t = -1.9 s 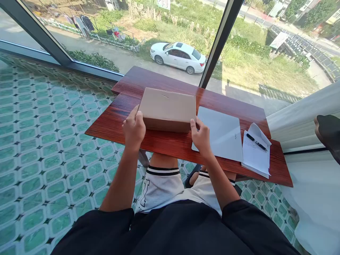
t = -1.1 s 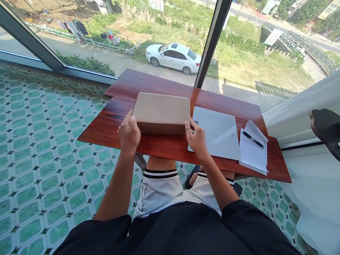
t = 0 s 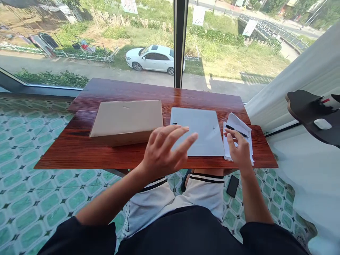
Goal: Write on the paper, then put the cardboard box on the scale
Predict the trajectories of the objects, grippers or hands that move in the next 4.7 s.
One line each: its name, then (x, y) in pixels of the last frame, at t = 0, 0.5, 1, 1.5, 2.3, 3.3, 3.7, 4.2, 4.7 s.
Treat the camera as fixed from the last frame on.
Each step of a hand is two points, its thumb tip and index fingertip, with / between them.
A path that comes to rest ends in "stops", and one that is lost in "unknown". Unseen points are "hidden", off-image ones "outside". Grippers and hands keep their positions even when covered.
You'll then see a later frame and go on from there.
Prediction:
black pen: (236, 131) (239, 131) (237, 132) (244, 130) (260, 140) (257, 138) stops
left hand: (180, 144)/(190, 131) (231, 174)/(252, 177) (241, 173)/(253, 171) (238, 172)/(247, 168) (239, 170)/(247, 166) (237, 170)/(243, 164) stops
right hand: (228, 135)/(223, 130) (246, 134)/(244, 130) (241, 136)/(242, 133) (247, 133)/(248, 133) (249, 132)/(245, 135) (244, 132)/(243, 138) stops

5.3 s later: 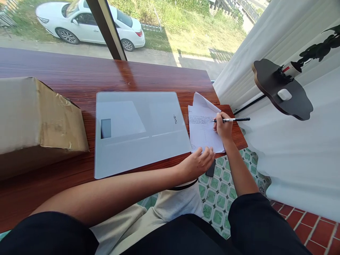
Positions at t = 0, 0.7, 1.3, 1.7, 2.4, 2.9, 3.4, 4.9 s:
brown cardboard box: (24, 124) (24, 124) (24, 124) (24, 124) (24, 124) (24, 124) (24, 124) outside
black pen: (231, 120) (209, 117) (204, 112) (203, 116) (203, 119) stops
left hand: (207, 163)/(215, 154) (208, 163)/(215, 155) (209, 168)/(218, 163) (198, 178)/(209, 174) (56, 187)/(69, 187) (66, 181)/(76, 179) (9, 206)/(5, 210) outside
right hand: (217, 113)/(215, 121) (216, 114)/(218, 107) (213, 114)/(214, 111) (211, 116)/(212, 117) (218, 114)/(217, 119) (224, 112)/(223, 119) (203, 107)/(203, 116) (29, 160)/(27, 116)

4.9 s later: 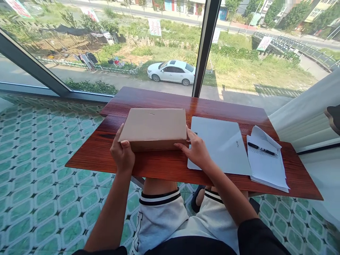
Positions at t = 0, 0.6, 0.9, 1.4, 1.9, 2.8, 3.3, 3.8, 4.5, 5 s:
brown cardboard box: (155, 130) (153, 129) (154, 128) (152, 128) (153, 128) (146, 125) (166, 121) (196, 119) (222, 126) (226, 131)
left hand: (124, 142)/(124, 126) (140, 141)/(124, 126) unknown
right hand: (175, 144)/(180, 124) (176, 143)/(179, 125) (171, 147)/(180, 125) (174, 148)/(180, 125) (174, 146)/(180, 125) (177, 144)/(178, 123) (196, 143)/(198, 120) (222, 142)/(226, 120) (245, 147)/(248, 129) (248, 150)/(249, 134)

